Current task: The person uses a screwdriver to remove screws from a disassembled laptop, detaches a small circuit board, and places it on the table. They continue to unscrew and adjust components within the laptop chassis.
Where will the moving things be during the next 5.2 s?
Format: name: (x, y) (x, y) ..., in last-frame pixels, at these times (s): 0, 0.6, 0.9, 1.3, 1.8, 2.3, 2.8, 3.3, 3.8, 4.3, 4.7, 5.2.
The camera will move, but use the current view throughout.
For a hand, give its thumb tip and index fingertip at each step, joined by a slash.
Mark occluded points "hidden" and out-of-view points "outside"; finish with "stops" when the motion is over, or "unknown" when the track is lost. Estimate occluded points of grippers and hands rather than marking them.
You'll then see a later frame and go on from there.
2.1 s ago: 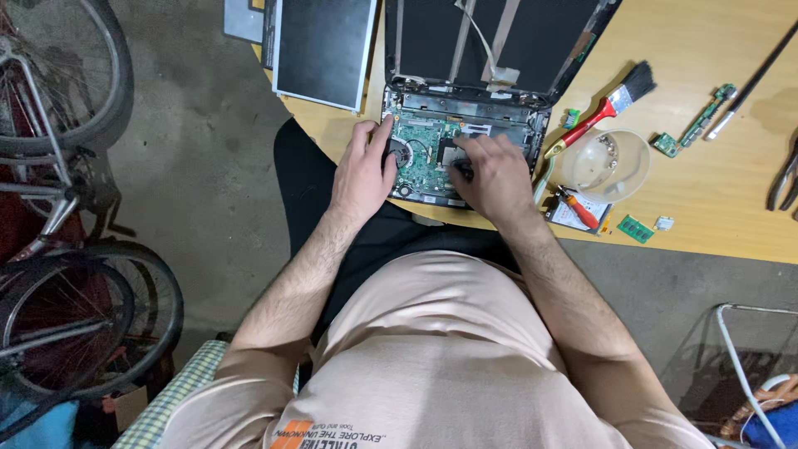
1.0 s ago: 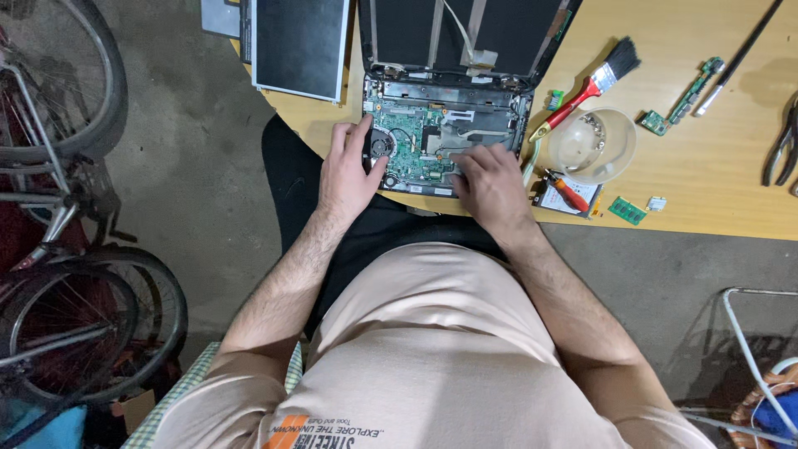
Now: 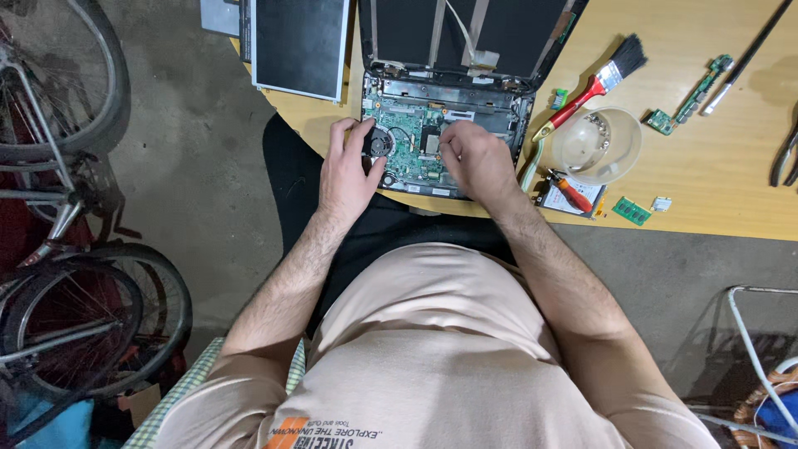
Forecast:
red and orange screwdriver: (572, 193) (572, 193) (572, 193) (572, 193) (578, 198) (620, 229) (662, 183) (650, 166) (649, 153) (640, 150) (644, 152) (652, 164)
left hand: (381, 162)/(372, 121) (380, 164)/(372, 121) (368, 166)/(375, 127) (385, 166)/(387, 154) (505, 209)/(498, 207) (582, 183)/(613, 94) (592, 188)/(622, 87) (590, 186)/(611, 91) stops
right hand: (441, 148)/(440, 144) (453, 178)/(449, 161) (454, 171)/(452, 159) (463, 218)/(484, 226) (570, 209)/(586, 198) (607, 228)/(617, 222) (659, 180)/(662, 178) (628, 163)/(656, 152) (637, 149)/(651, 143) (629, 148)/(641, 140) (633, 149)/(645, 142) (640, 161)/(655, 155)

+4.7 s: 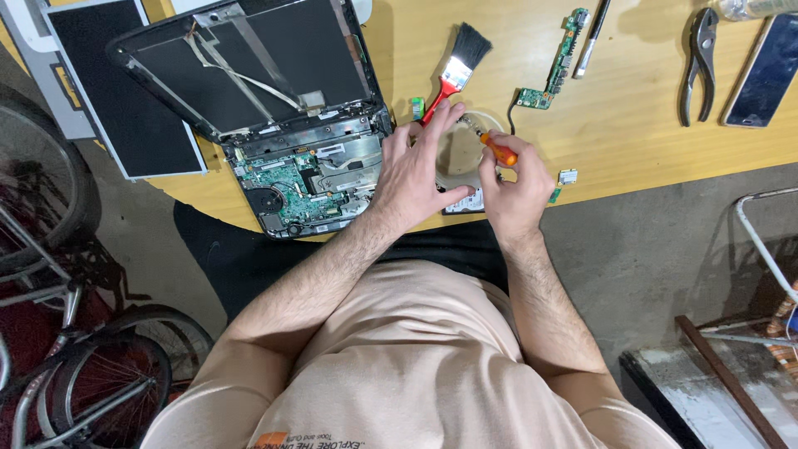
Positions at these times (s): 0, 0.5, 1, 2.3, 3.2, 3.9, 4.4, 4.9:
red and orange screwdriver: (497, 150) (509, 161) (517, 171) (347, 217) (352, 219) (347, 222) (338, 227) (329, 238)
left hand: (467, 192)/(445, 100) (466, 192)/(448, 102) (460, 197)/(436, 134) (313, 230)/(300, 220) (308, 221)/(301, 217) (304, 221)/(231, 197) (309, 219)/(245, 196) (305, 220)/(254, 200)
right hand: (491, 147)/(494, 140) (498, 160)/(511, 150) (516, 164)/(522, 154) (336, 215)/(350, 205) (343, 217)/(356, 208) (337, 219)/(351, 210) (332, 224)/(342, 218) (324, 233)/(333, 231)

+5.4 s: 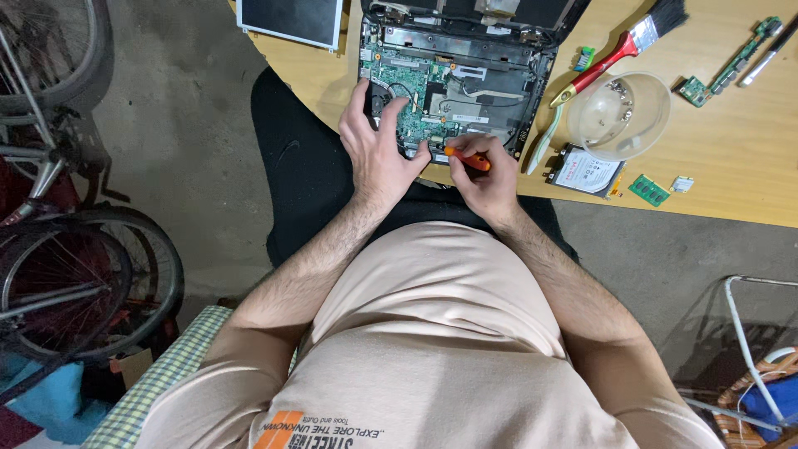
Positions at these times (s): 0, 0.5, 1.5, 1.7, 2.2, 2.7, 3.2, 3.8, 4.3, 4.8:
red and orange screwdriver: (468, 158) (469, 155) (473, 157) (474, 157) (477, 158) (478, 155) (471, 154) (469, 156) (452, 157) (437, 156)
left hand: (421, 143)/(404, 102) (423, 144)/(420, 141) (423, 142)/(415, 137) (424, 140)/(413, 125) (425, 140)/(417, 121) (417, 170)/(425, 152) (418, 171)/(428, 149) (418, 173)/(427, 147) stops
right hand: (451, 157)/(467, 155) (452, 152)/(467, 153) (456, 152)/(473, 153) (456, 152)/(473, 152) (458, 157)/(475, 153) (458, 151)/(476, 151) (454, 152)/(470, 152) (453, 152)/(467, 152) (444, 154)/(449, 152) (437, 150)/(446, 152)

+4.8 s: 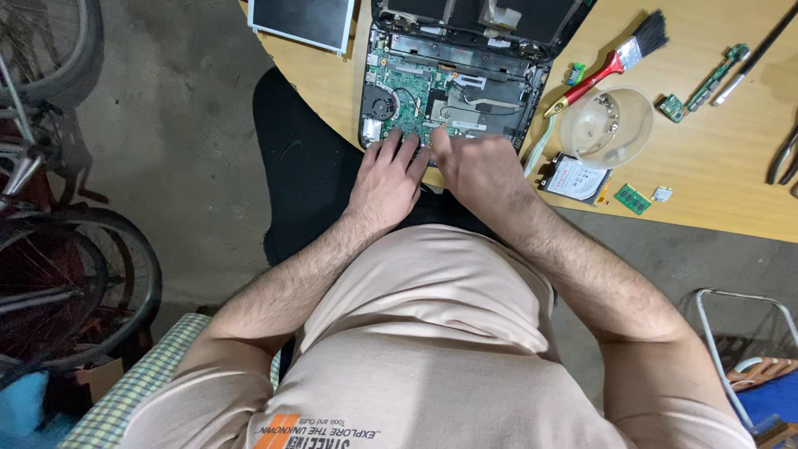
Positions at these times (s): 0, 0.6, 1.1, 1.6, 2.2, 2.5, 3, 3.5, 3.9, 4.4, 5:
red and orange screwdriver: (439, 156) (437, 148) (434, 151) (440, 151) (444, 146) (444, 153) (441, 154) (438, 150) (434, 151) (434, 150) (474, 182)
right hand: (439, 151)/(448, 153) (438, 159)/(451, 147) (437, 152)/(458, 152) (439, 154)/(457, 147) (444, 160)/(455, 146) (444, 160)/(448, 149) (448, 162)/(444, 151) (445, 154)/(449, 146) (440, 154)/(444, 152) (437, 159)/(443, 129) (434, 161)/(437, 156)

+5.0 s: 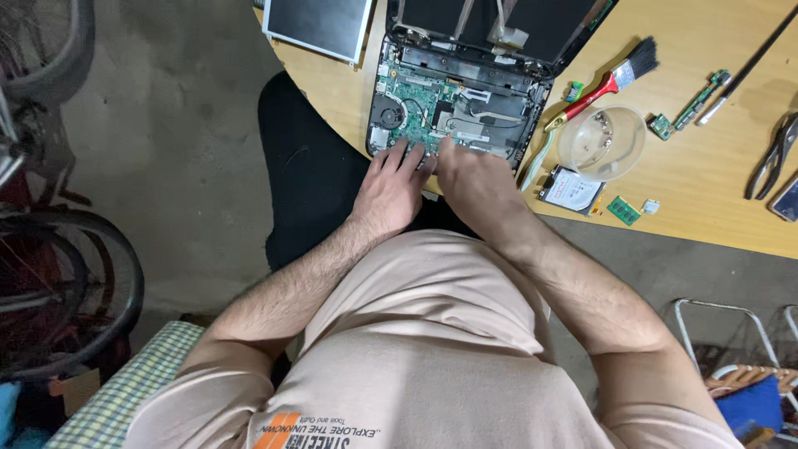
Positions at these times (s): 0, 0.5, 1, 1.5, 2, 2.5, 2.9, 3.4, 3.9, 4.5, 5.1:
red and orange screwdriver: (480, 190) (510, 215) (507, 215) (619, 195) (653, 173) (641, 158) (655, 165) (651, 169) (644, 179) (448, 127) (431, 125)
left hand: (416, 185)/(431, 161) (425, 179)/(430, 157) (427, 175)/(435, 155) (435, 180)/(440, 153) (463, 183)/(468, 170) (461, 182)/(459, 181) (451, 183)/(450, 183) (436, 187)/(436, 186) (431, 188)/(421, 190) (378, 149)/(369, 126) (380, 149)/(366, 107)
right hand: (442, 168)/(445, 163) (500, 217)/(503, 207) (499, 214)/(500, 205) (623, 188)/(615, 185) (651, 167)/(659, 162) (634, 153)/(646, 147) (646, 156)/(655, 153) (650, 166)/(657, 159) (644, 174)/(642, 169) (430, 133)/(444, 118) (417, 129)/(430, 116)

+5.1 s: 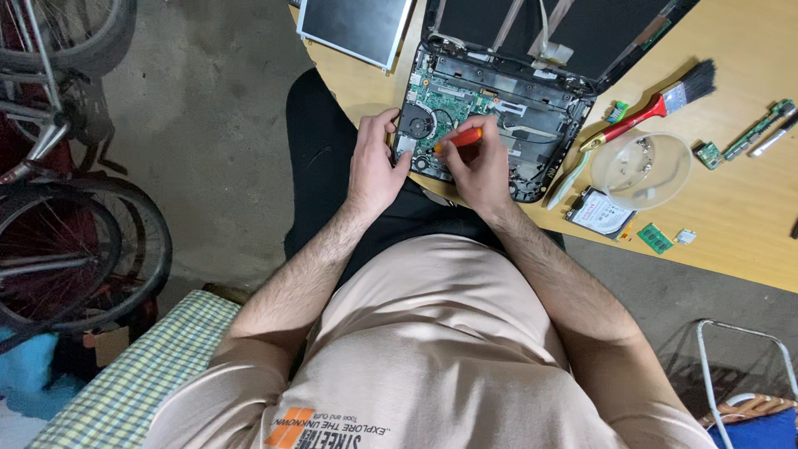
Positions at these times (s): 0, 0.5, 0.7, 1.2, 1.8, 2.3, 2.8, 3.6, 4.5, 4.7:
red and orange screwdriver: (460, 138) (459, 136) (459, 135) (460, 135) (465, 140) (461, 144) (459, 146) hidden (417, 161) (421, 162)
right hand: (446, 141)/(461, 129) (443, 139)/(459, 128) (443, 137)/(460, 127) (443, 140)/(460, 128) (449, 144)/(463, 131) (448, 147)/(462, 135) (447, 147)/(460, 137) (424, 161)/(429, 162) (411, 173)/(423, 156) (425, 166)/(438, 162)

